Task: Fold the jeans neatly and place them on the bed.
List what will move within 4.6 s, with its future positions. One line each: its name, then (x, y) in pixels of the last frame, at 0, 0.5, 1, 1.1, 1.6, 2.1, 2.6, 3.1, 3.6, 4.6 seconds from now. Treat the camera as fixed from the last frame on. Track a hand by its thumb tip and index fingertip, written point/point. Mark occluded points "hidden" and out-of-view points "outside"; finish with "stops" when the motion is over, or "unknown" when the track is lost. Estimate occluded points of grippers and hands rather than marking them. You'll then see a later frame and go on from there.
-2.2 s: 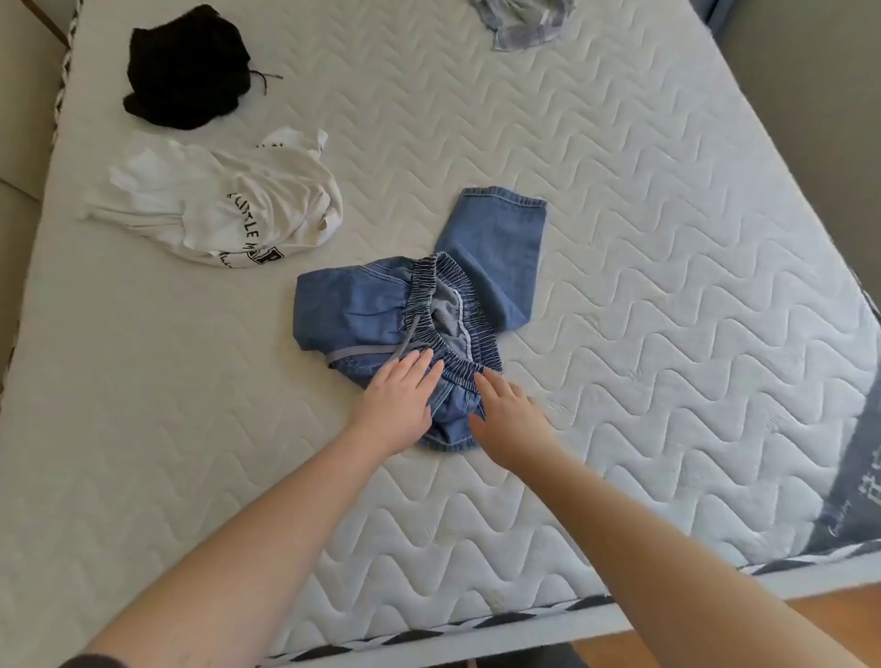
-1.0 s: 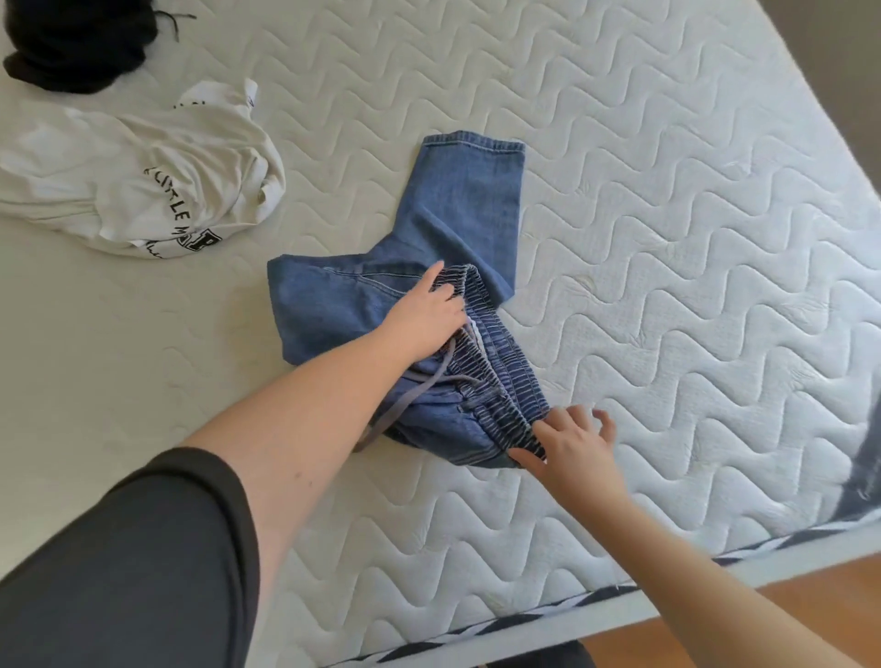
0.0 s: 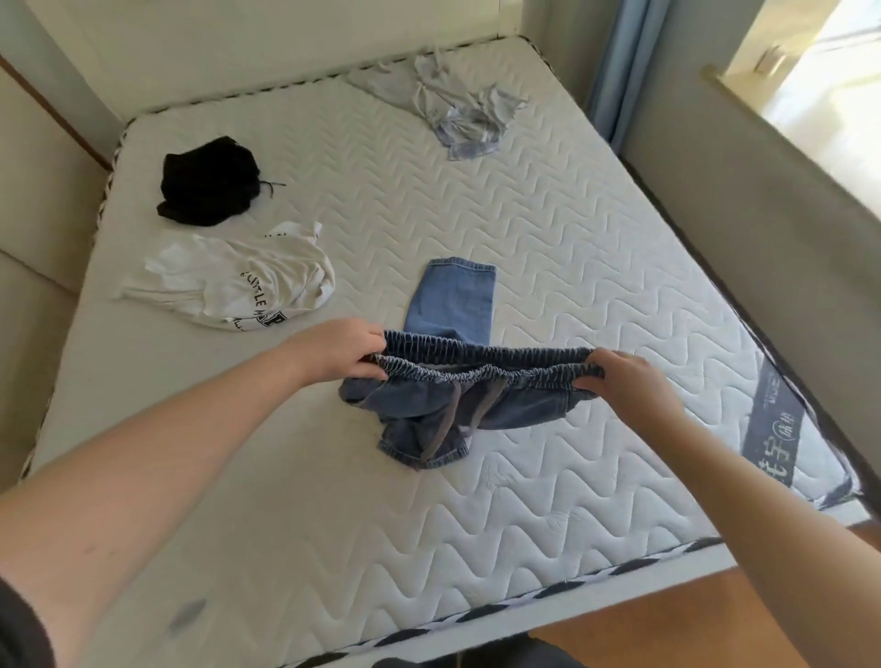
blue jeans: (454, 379) (399, 328) (210, 151) (130, 39) hidden outside outside outside (13, 200) (260, 444)
left hand: (384, 375)/(363, 364) (147, 187)/(146, 172) unknown
right hand: (577, 377)/(596, 373) (555, 185)/(595, 152) unknown

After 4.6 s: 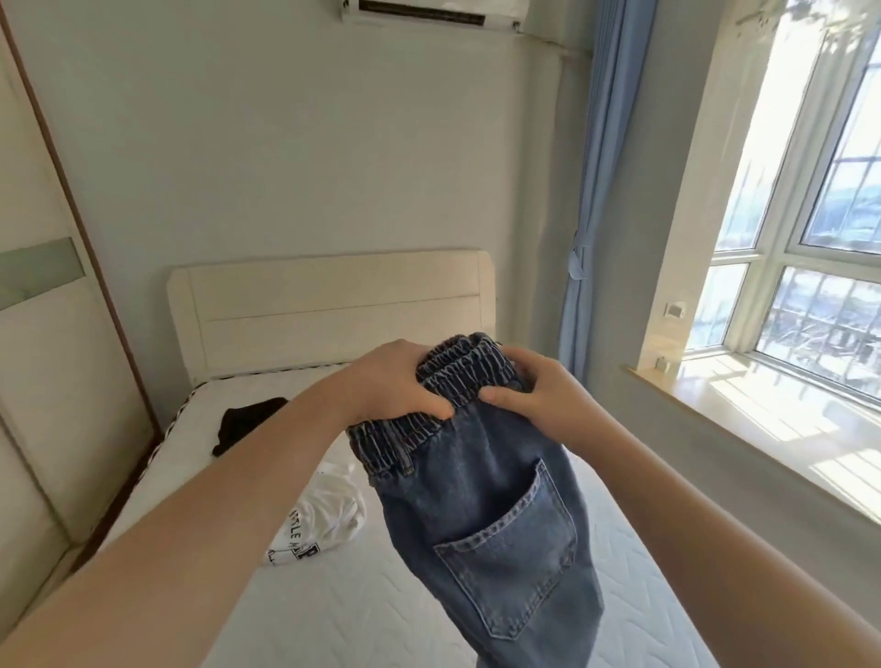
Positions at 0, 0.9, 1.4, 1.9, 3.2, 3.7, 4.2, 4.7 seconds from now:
blue jeans: (493, 530) (506, 593) (624, 484) (649, 526) outside outside outside outside
left hand: (452, 416)/(450, 394) (517, 444)/(513, 418) (549, 403)/(530, 384) (529, 534)/(519, 504) outside outside outside outside
right hand: (475, 388)/(475, 355) (582, 516)/(552, 538) (733, 400)/(706, 398) (733, 422)/(718, 433) outside outside outside outside

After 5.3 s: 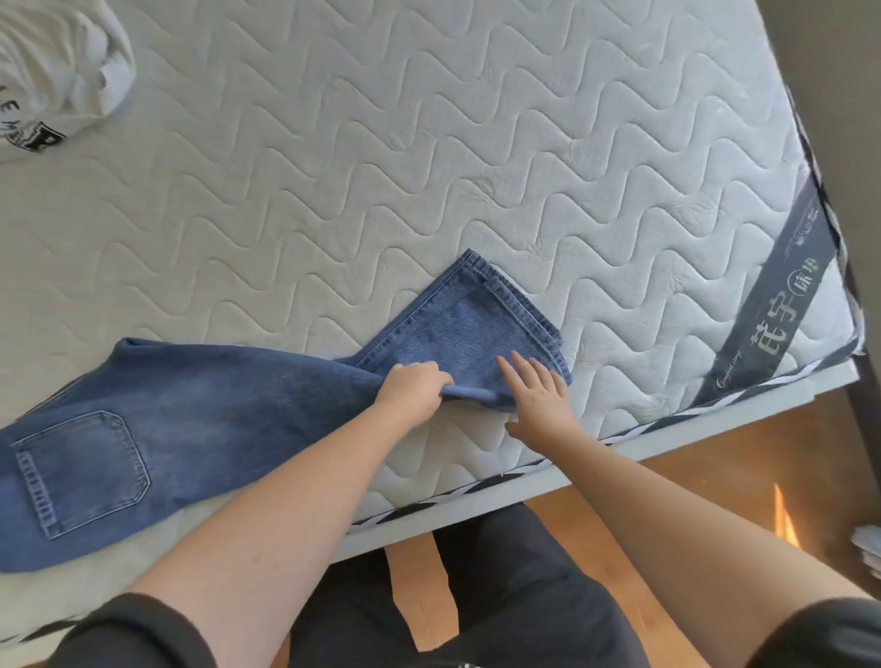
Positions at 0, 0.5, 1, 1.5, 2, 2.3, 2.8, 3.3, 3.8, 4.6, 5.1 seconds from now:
blue jeans: (255, 413) (242, 413) (212, 403) (204, 430) (136, 446) (194, 452) (269, 418) (327, 417) (331, 410) (392, 392) (418, 389)
left hand: (436, 385)/(448, 382) (338, 387)/(364, 348) (259, 413)/(253, 391) (30, 453)/(28, 431) (160, 539)/(126, 432) (93, 438)/(120, 414) (281, 294)/(321, 286) (488, 369)/(473, 340) (552, 329)/(578, 324) (610, 246)/(605, 235) (596, 252)/(599, 235)
right hand: (510, 420)/(505, 354) (465, 353)/(458, 307) (492, 343)/(507, 316) (351, 407)/(332, 403) (222, 509)/(172, 498) (252, 519)/(279, 493) (493, 562)/(534, 549) (592, 621)/(616, 634) (651, 583)/(667, 613) (662, 359)/(662, 363) (643, 349)/(649, 350)

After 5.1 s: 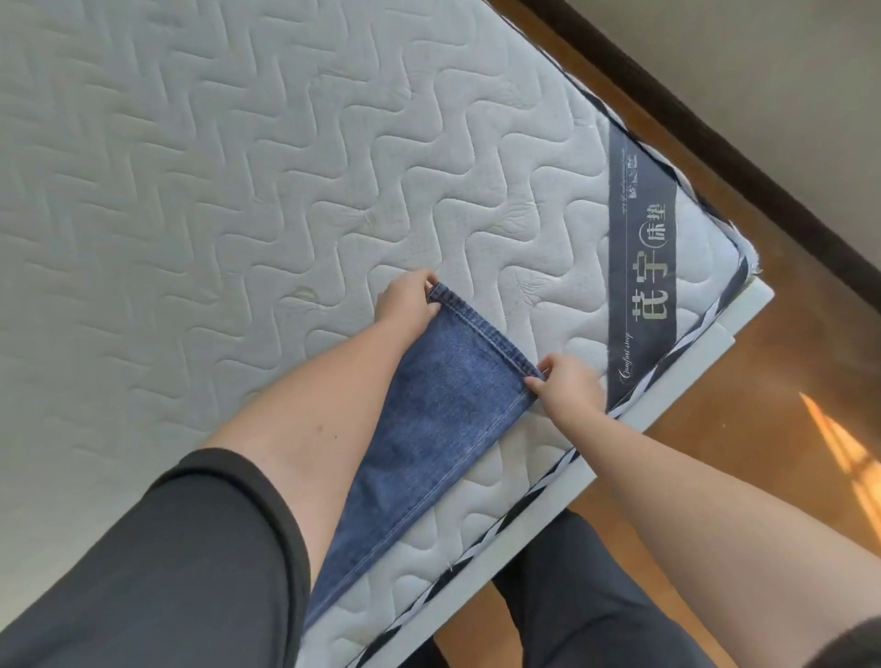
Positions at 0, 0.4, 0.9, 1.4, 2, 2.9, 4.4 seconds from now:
blue jeans: (385, 475) (345, 498) (345, 498) (338, 499) (337, 507) (357, 508) (235, 586)
left hand: (434, 306)/(432, 286) (342, 406)/(334, 375) (215, 581)/(216, 549) (245, 521)/(232, 493) (262, 484)/(259, 468) (407, 343)/(404, 329) outside/(124, 651)
right hand: (529, 377)/(538, 373) (471, 441)/(485, 449) (349, 590)/(364, 585) (362, 549)/(384, 551) (390, 524)/(399, 541) (505, 400)/(519, 398) (215, 664)/(221, 622)

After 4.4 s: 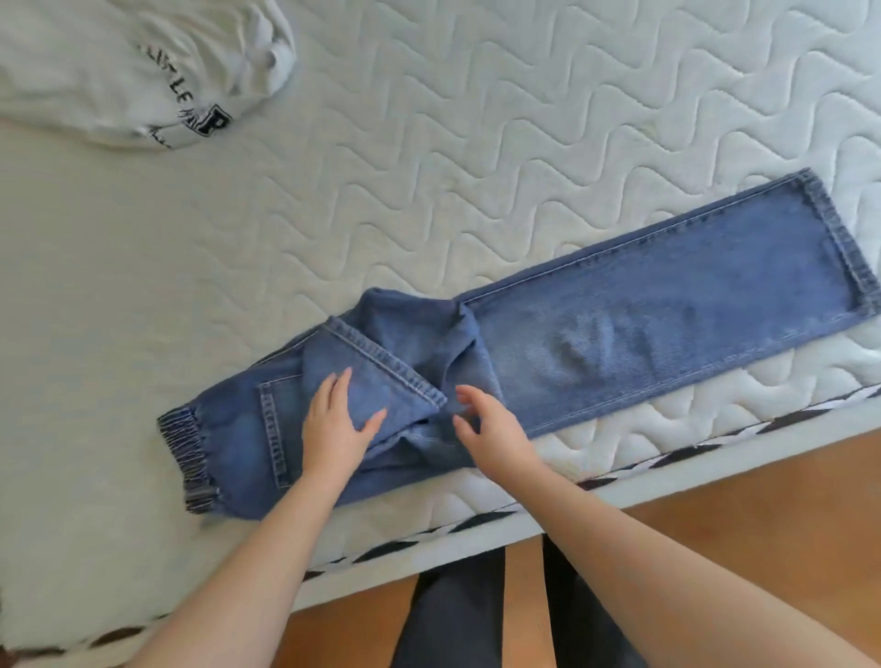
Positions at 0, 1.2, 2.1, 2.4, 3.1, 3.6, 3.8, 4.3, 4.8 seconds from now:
blue jeans: (496, 358) (487, 378) (643, 345) (646, 333) (660, 318) (595, 329) (553, 337) (514, 357) (503, 358)
left hand: (381, 414)/(349, 376) (475, 368)/(462, 360) (831, 189)/(813, 190) (798, 188)/(782, 187) (766, 207)/(758, 195) (645, 214)/(642, 212) (566, 276)/(565, 268) (515, 287)/(506, 283) (526, 279)/(520, 270)
right hand: (457, 417)/(459, 388) (582, 388)/(565, 361) outside (871, 317)/(861, 309) (853, 292)/(876, 305) (788, 336)/(802, 361) (694, 353)/(698, 380) (670, 366)/(679, 393) (657, 380)/(650, 416)

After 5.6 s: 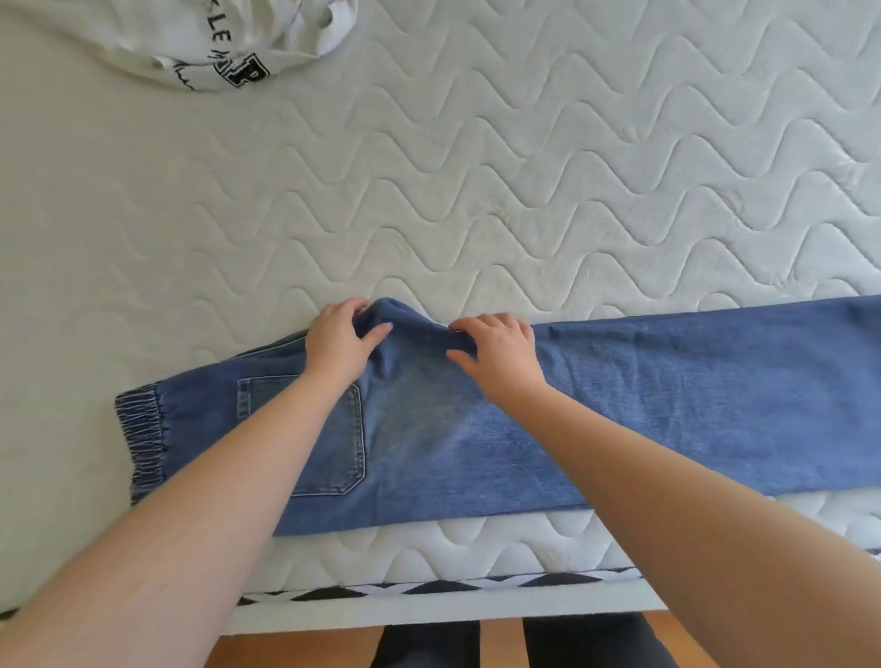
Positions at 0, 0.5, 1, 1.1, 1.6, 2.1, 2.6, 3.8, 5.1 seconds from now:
blue jeans: (502, 427) (501, 419) (485, 425) (487, 425) (496, 424) (498, 423) (498, 423) (495, 394) (422, 423)
left hand: (387, 326)/(364, 307) (377, 331)/(361, 312) (346, 370)/(337, 358) (347, 392)/(342, 369) (337, 356)/(334, 368) (373, 377)/(363, 332) (458, 382)/(459, 340) (719, 427)/(738, 376) (394, 414)/(398, 388)
right hand: (452, 345)/(455, 325) (419, 330)/(431, 305) (409, 360)/(386, 340) (420, 384)/(395, 357) (399, 370)/(410, 382) (456, 374)/(476, 329) (556, 377)/(574, 333) outside (438, 421)/(452, 370)

